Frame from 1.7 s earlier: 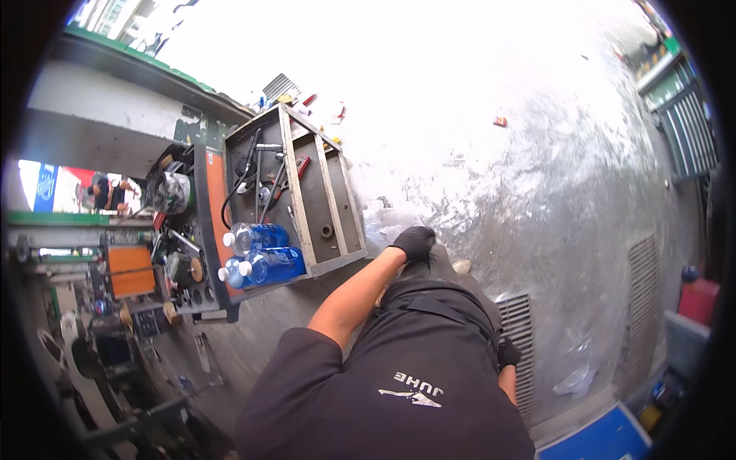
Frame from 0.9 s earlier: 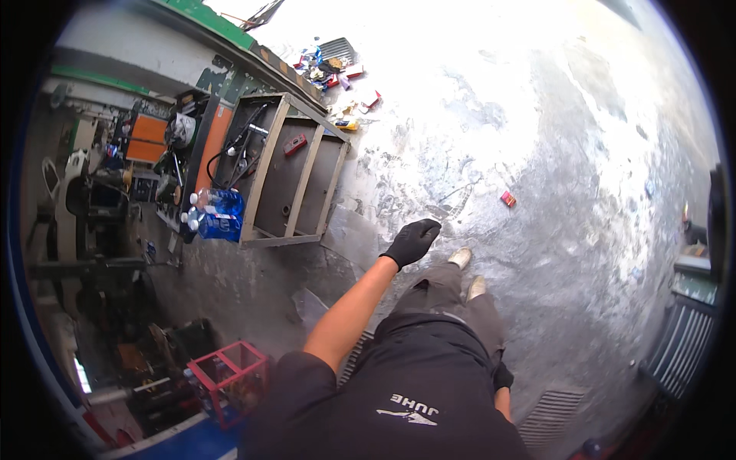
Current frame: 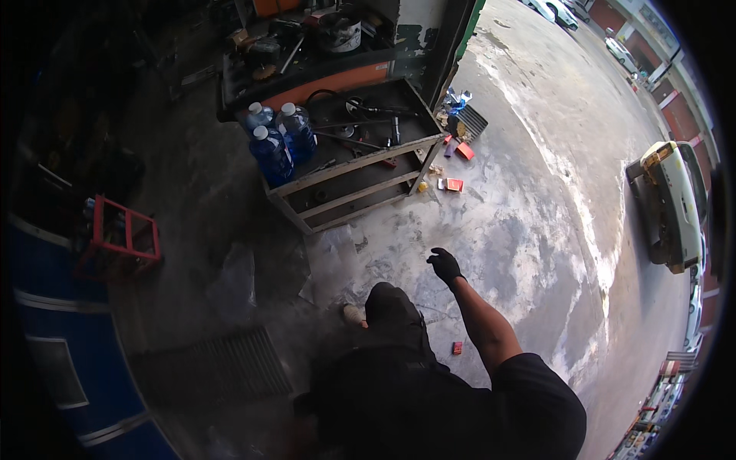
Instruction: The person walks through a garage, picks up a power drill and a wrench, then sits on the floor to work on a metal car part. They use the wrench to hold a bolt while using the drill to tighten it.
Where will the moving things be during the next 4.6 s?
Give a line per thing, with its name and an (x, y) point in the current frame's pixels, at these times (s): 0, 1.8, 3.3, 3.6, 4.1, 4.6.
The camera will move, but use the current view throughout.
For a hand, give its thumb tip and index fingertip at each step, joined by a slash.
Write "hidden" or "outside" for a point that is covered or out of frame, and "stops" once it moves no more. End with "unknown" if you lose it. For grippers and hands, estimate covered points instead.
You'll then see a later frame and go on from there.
long silver socket: (396, 130) (329, 81) hidden hidden hidden hidden
left hand: (289, 391)/(288, 392) (346, 344)/(343, 345) (111, 214)/(115, 212) (99, 169)/(101, 167) (123, 114)/(127, 111) (110, 112)/(112, 112)
right hand: (430, 260)/(432, 252) (341, 93)/(326, 97) (135, 124)/(139, 125) (148, 137)/(154, 136) (121, 104)/(119, 111) (106, 96)/(107, 96)

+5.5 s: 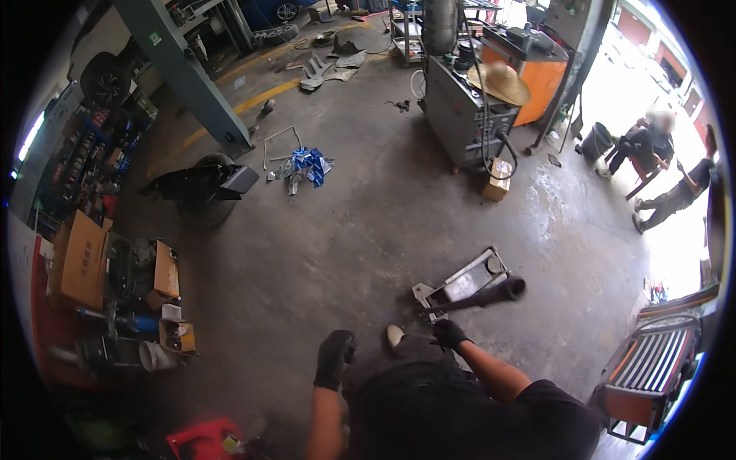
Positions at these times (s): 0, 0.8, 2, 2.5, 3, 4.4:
left hand: (337, 339)/(346, 344) (243, 170)/(247, 174) (296, 86)/(298, 87) (305, 89)/(306, 91) (311, 58)/(311, 59) (359, 13)/(360, 13)
right hand: (426, 333)/(425, 331) (383, 283)/(387, 284) (377, 97)/(377, 99) (390, 30)/(391, 32) (393, 6)/(394, 7) (374, 5)/(375, 1)

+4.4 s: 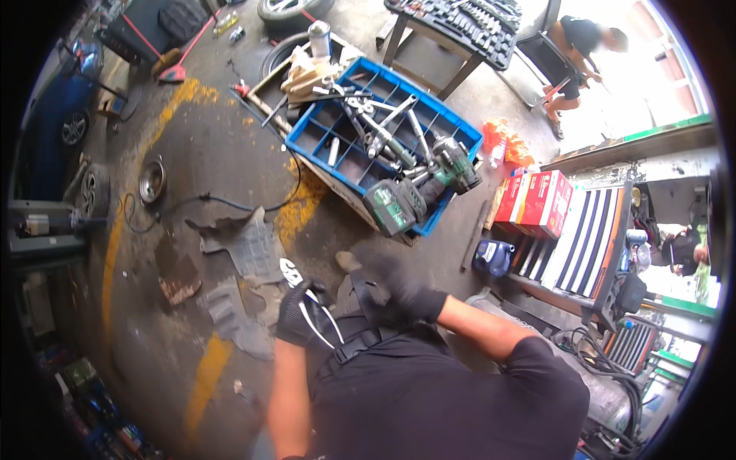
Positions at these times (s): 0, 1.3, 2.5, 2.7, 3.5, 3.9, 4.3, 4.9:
green cordless impact drill: (425, 184) (301, 265) (308, 268) (311, 272) (314, 274) (316, 274) (318, 274) (311, 255)
silver slip-joint pliers: (305, 297) (309, 298) (310, 280) (312, 285) (312, 290) (312, 289) (317, 283) (325, 275)
long silver socket: hidden hidden (294, 278) (298, 284) (298, 287) (298, 288) (295, 278) (291, 263)
left hand: (305, 284)/(313, 285) (310, 305)/(309, 306) (302, 282)/(298, 275) (305, 286)/(301, 282) (305, 289)/(303, 285) (304, 287)/(302, 284) (307, 288)/(306, 288) (325, 285)/(320, 278)
right hand: (378, 281)/(369, 257) (315, 269)/(311, 257) (322, 274)/(318, 273) (325, 279)/(322, 279) (326, 283)/(324, 284) (328, 282)/(325, 282) (331, 282)/(328, 282) (322, 261)/(318, 259)

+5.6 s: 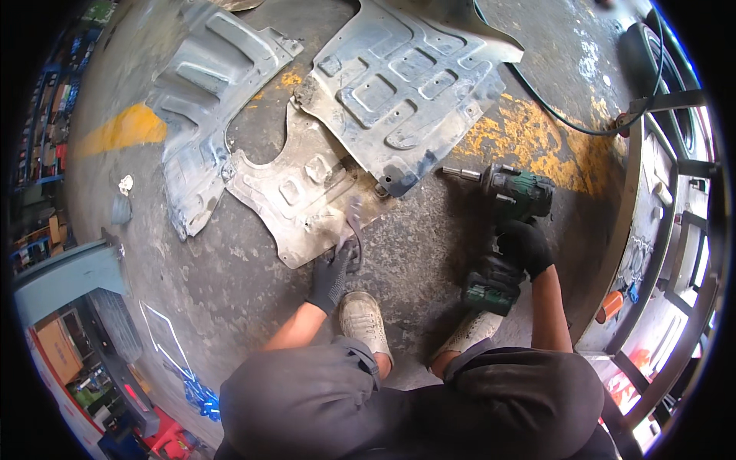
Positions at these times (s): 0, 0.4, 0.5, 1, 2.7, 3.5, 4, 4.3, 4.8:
green cordless impact drill: (514, 213) (522, 200) stops
silver slip-joint pliers: (353, 230) (305, 217) (275, 215) (139, 214) (298, 236) (283, 241) (270, 241) (281, 247) (282, 255)
bolted metal skid plate assembly: (322, 109) (330, 108) (335, 107) (284, 84) (334, 124) (332, 127) (338, 129) (331, 129) (337, 124)
left hand: (347, 247)/(353, 249) (326, 233)/(328, 237) (303, 235)/(307, 239) (181, 261)/(187, 253) (300, 243)/(291, 225) (280, 241)/(280, 229) (255, 253)/(256, 238) (264, 275)/(267, 255) (267, 287)/(269, 264)
right hand: (504, 227)/(501, 223) (480, 213)/(478, 184) (452, 206)/(432, 169) (334, 174)/(322, 151) (329, 260)/(322, 256) (327, 257)/(322, 256) (322, 261)/(314, 259) (319, 265)/(311, 263) (314, 256)/(310, 264)

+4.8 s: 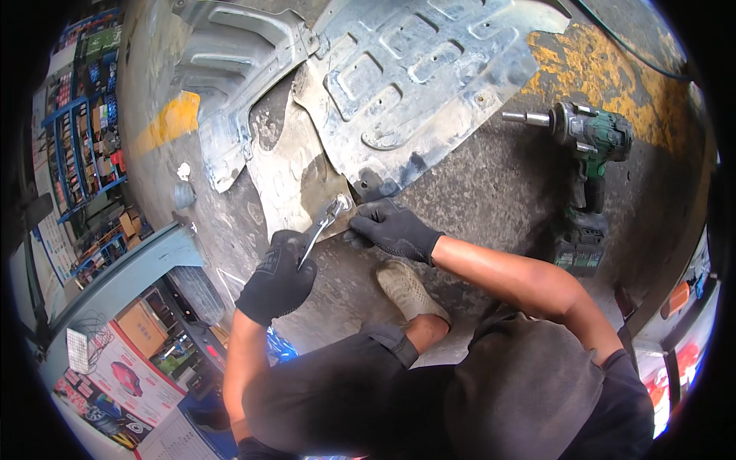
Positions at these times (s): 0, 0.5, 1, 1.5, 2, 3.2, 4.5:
silver slip-joint pliers: (317, 230) (320, 237) (322, 234) (326, 231) (324, 230) (335, 216) (333, 214)
bolted metal skid plate assembly: (330, 92) (325, 100) (327, 103) (324, 101) (327, 102) (324, 102) (319, 108)
left hand: (304, 264)/(304, 242) (317, 281)/(316, 246) (315, 281)/(314, 244) (317, 273)/(312, 238) (329, 260)/(321, 218) (325, 254)/(323, 210) (308, 250)/(325, 208)

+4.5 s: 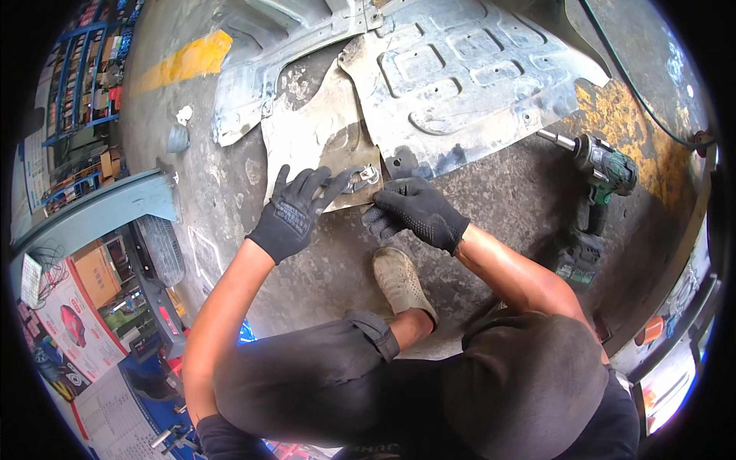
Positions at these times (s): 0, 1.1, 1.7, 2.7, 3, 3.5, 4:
green cordless impact drill: (600, 187) (600, 187) (600, 187) (600, 187) (594, 189) (522, 195) (488, 214)
silver slip-joint pliers: (345, 184) (346, 176) (343, 171) (303, 134) (279, 109) (288, 100) (311, 116)
long silver socket: (557, 139) (557, 139) (557, 139) (557, 139) (553, 138) (417, 106) (396, 116)
bolted metal skid plate assembly: (370, 71) (374, 66) (380, 64) (394, 41) (403, 13) outside (420, 2)
left hand: (307, 216)/(339, 175) (327, 203)/(329, 154) (313, 192)/(323, 149) (259, 175)/(272, 133) (257, 150)/(279, 54) (286, 152)/(293, 42) (310, 158)/(323, 60)
right hand: (377, 194)/(371, 209) (369, 189)/(365, 205) (374, 188)/(372, 210) (612, 204)/(617, 191) (583, 196)/(578, 187) (496, 239)/(480, 205) (450, 256)/(433, 215)

